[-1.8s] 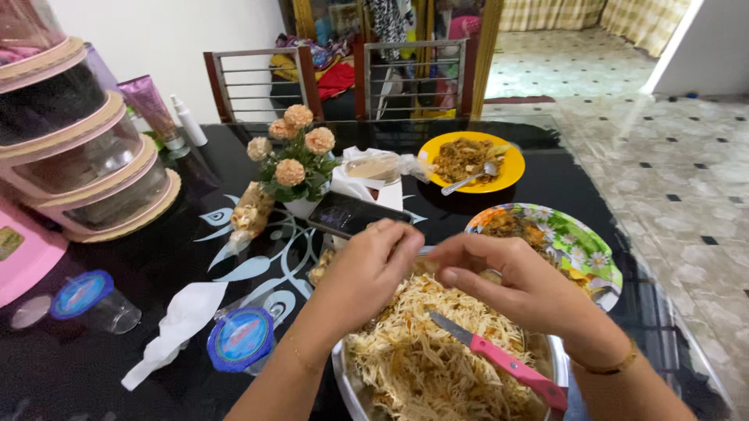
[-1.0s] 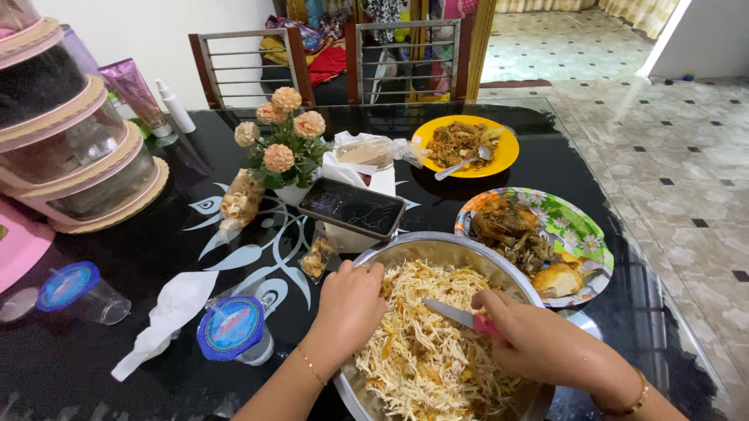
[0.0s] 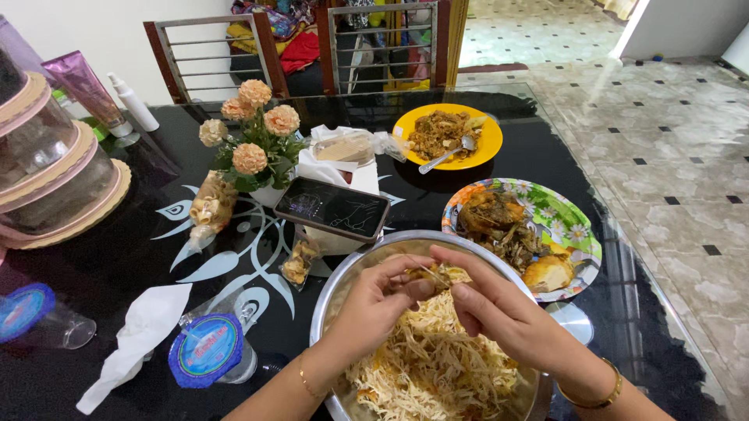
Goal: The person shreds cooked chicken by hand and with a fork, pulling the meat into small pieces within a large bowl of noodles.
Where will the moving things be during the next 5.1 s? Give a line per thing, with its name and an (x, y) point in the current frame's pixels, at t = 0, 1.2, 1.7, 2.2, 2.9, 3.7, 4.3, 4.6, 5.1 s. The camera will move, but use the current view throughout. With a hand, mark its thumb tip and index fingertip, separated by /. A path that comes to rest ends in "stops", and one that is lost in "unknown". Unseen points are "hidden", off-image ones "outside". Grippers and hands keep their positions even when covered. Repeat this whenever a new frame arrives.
pink-handled knife: (451, 288) (444, 287) (458, 252) (454, 285) (466, 240) (456, 264) (446, 276) (439, 271) (444, 260)
piece of cooked chicken: (424, 278) (408, 283) (413, 282) (414, 278) (410, 280) (410, 272) (408, 269) stops
left hand: (414, 295)/(432, 263) (429, 286)/(429, 283) (434, 294)/(425, 287) (426, 278)/(425, 272) (433, 277)/(427, 272) (429, 278)/(423, 261) (425, 274)/(416, 260) (424, 278)/(414, 272) (431, 272)/(424, 253)
right hand: (461, 293)/(436, 256) (452, 295)/(434, 277) (466, 262)/(451, 250) (459, 290)/(433, 262) (478, 257)/(463, 236) (462, 272)/(439, 252) (451, 291)/(436, 262) (445, 287)/(433, 256) (458, 270)/(438, 257)

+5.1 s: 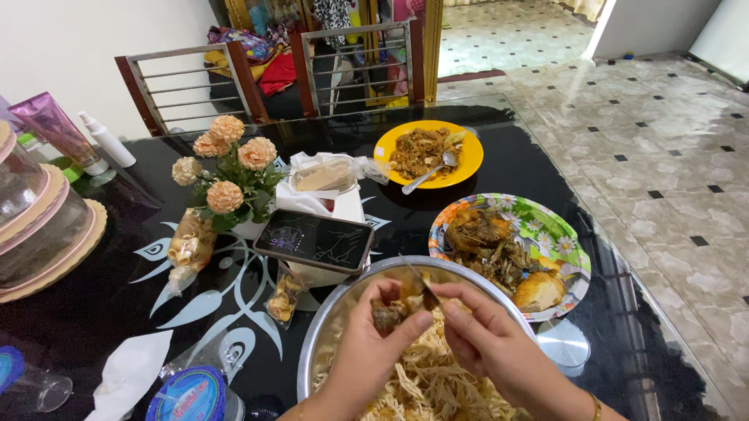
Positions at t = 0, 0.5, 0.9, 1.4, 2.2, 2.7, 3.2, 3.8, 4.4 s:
pink-handled knife: (435, 304) (453, 271) (443, 314) (434, 315) (434, 314) (438, 311) (441, 310) (452, 301) (437, 328)
piece of cooked chicken: (396, 311) (407, 323) (398, 308) (394, 317) (393, 312) (395, 318) (396, 322) stops
left hand: (422, 316)/(414, 295) (429, 329)/(417, 315) (416, 310)/(413, 299) (420, 314)/(414, 315) (415, 312)/(413, 308) (418, 316)/(423, 305) (420, 322)/(404, 321) (418, 328)/(410, 330) (418, 335)/(423, 325)
right hand: (451, 309)/(430, 295) (457, 294)/(441, 278) (445, 321)/(421, 294) (438, 324)/(422, 305) (435, 321)/(423, 302) (444, 327)/(436, 291) (438, 320)/(429, 288) (446, 308)/(444, 284) (440, 337)/(425, 312)

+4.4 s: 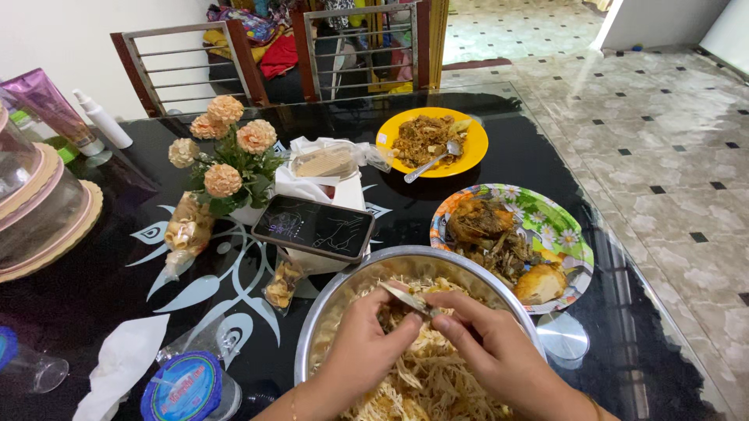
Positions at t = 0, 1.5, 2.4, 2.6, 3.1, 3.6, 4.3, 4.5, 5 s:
pink-handled knife: (435, 315) (433, 306) (451, 310) (454, 308) (439, 316) (457, 300) (462, 288) (462, 293) (437, 314)
piece of cooked chicken: (396, 311) (395, 305) (390, 301) (392, 306) (386, 304) (389, 315) (390, 324) (391, 327) (382, 304)
left hand: (415, 321)/(421, 311) (415, 311)/(404, 314) (408, 310)/(404, 308) (416, 314)/(417, 303) (414, 302)/(417, 307) (404, 320)/(399, 319) (409, 388)/(397, 371) (413, 336)/(404, 338) (412, 307)/(407, 306)
right hand: (438, 323)/(423, 298) (446, 309)/(421, 297) (463, 311)/(444, 288) (454, 312)/(438, 287) (440, 322)/(419, 293) (460, 306)/(434, 287) (477, 295)/(452, 279) (475, 295)/(448, 282) (452, 320)/(424, 299)

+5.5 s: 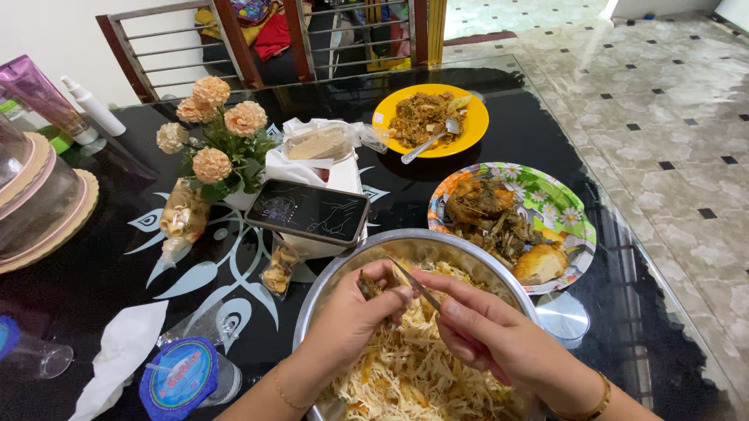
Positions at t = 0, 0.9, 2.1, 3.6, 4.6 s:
piece of cooked chicken: (377, 288) (374, 281) (390, 305) (386, 298) (382, 292)
left hand: (408, 289)/(411, 286) (385, 276)/(388, 265) (423, 307)/(420, 301) (422, 305)/(412, 302) (415, 301)/(408, 290)
right hand: (447, 301)/(413, 276) (443, 310)/(415, 280) (437, 308)/(427, 289) (446, 310)/(420, 290) (443, 312)/(418, 281)

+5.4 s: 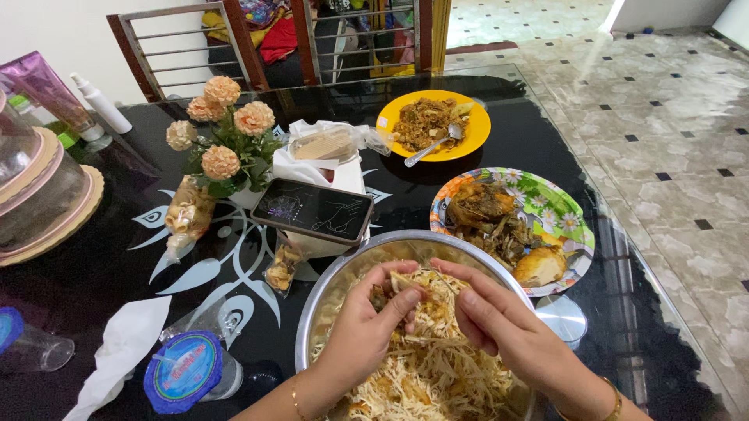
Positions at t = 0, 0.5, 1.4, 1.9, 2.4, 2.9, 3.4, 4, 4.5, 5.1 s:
pink-handled knife: (456, 288) (439, 309) (432, 298) (438, 303) (443, 294) (456, 287) (436, 316) (439, 310) stops
left hand: (414, 294)/(416, 275) (416, 293)/(414, 305) (415, 294)/(406, 288) (412, 295)/(391, 279) (422, 304)/(402, 285) (412, 297)/(393, 276) (413, 299)/(394, 274) (415, 296)/(398, 283) (414, 300)/(400, 286) (412, 296)/(406, 289)
right hand: (467, 294)/(436, 265) (446, 320)/(420, 289) (446, 315)/(421, 278) (454, 316)/(427, 285) (456, 305)/(429, 282) (469, 297)/(445, 270) (451, 327)/(426, 297) (452, 326)/(423, 289) (451, 322)/(425, 293) (452, 321)/(433, 294)

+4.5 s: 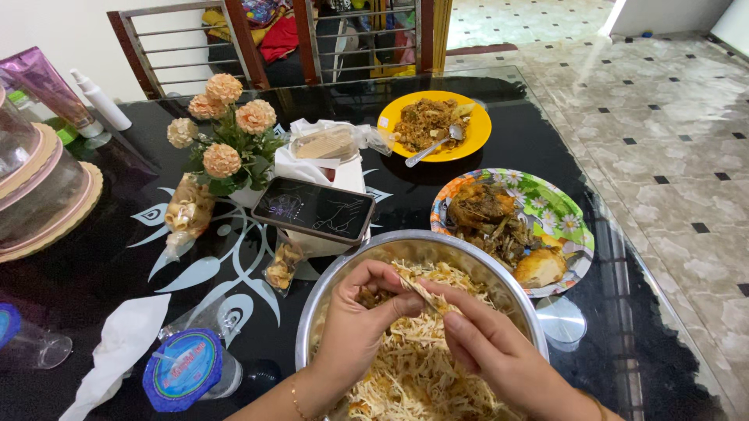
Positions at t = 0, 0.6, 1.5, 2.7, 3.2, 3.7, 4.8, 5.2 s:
pink-handled knife: (439, 310) (442, 307) (450, 297) (431, 322) (441, 309) (433, 313) (438, 309) (441, 301)
left hand: (414, 301)/(401, 287) (412, 296)/(406, 289) (411, 295)/(404, 291) (390, 296)/(397, 272) (413, 289)/(415, 290) (411, 295)/(400, 301) (418, 297)/(409, 298) (415, 296)/(417, 286)
right hand: (451, 323)/(425, 293) (453, 322)/(433, 295) (461, 300)/(442, 275) (444, 328)/(419, 285) (451, 312)/(426, 285) (439, 323)/(424, 287) (445, 319)/(430, 297) (454, 309)/(427, 280)

